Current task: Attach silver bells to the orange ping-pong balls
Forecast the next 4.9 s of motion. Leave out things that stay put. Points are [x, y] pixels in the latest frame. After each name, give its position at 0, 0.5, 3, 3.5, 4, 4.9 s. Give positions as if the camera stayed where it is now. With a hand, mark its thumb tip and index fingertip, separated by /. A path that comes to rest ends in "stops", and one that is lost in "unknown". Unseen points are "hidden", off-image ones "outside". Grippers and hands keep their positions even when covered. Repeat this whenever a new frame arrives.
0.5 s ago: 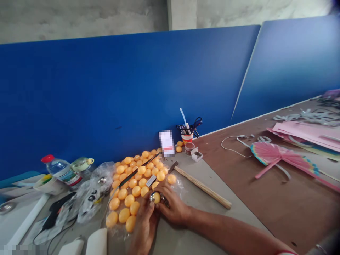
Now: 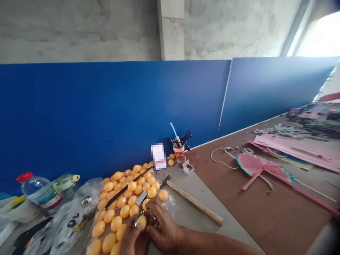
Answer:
orange ping-pong ball with silver bells: [141, 222] [128, 228] [138, 225] [138, 225] [139, 224] [135, 221]
left hand: [139, 220]/[137, 215] [130, 216]/[129, 219] [133, 213]/[139, 215] [134, 213]/[140, 216] [135, 214]/[140, 216] [138, 215]/[135, 211]
right hand: [150, 229]/[144, 209] [160, 199]/[155, 197] [156, 208]/[149, 213] [158, 206]/[153, 213] [156, 210]/[150, 220] [156, 212]/[149, 218]

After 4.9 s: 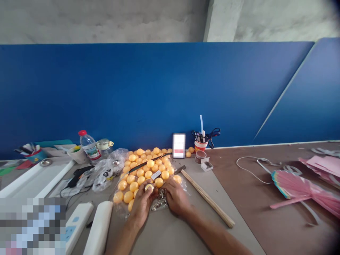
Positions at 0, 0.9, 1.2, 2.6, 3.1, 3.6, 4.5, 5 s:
orange ping-pong ball with silver bells: [149, 189] [151, 190] [151, 190] [152, 190] [154, 190] [155, 189] [157, 188] [158, 189]
left hand: [153, 185]/[150, 182] [154, 185]/[153, 184] [154, 185]/[153, 184] [155, 186]/[155, 186] [158, 193]/[155, 183] [160, 191]/[155, 184] [160, 193]/[156, 182] [161, 192]/[158, 183]
right hand: [166, 190]/[160, 192] [164, 192]/[162, 196] [168, 190]/[165, 194] [168, 185]/[166, 186] [164, 190]/[162, 194] stops

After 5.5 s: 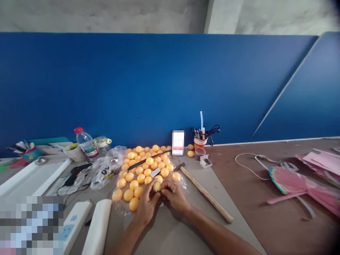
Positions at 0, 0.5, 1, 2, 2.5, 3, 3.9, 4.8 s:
hammer with wooden handle: [204, 191] [204, 191] [204, 191] [204, 191] [204, 191] [204, 191] [187, 173] [165, 186]

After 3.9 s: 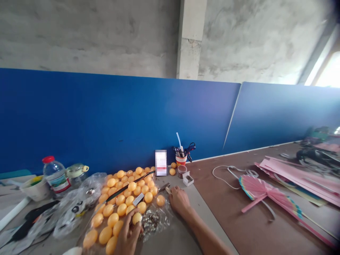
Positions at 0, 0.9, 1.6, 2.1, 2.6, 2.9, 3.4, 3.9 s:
hammer with wooden handle: [173, 196] [149, 214] [150, 210] [150, 209] [152, 204] [154, 200] [150, 208] [152, 205]
right hand: [172, 194]/[170, 195] [147, 213]/[154, 222] [151, 208]/[153, 217] [150, 207]/[150, 217] [152, 206]/[149, 213] [153, 204]/[152, 213] [151, 205]/[154, 215] [152, 206]/[150, 214]

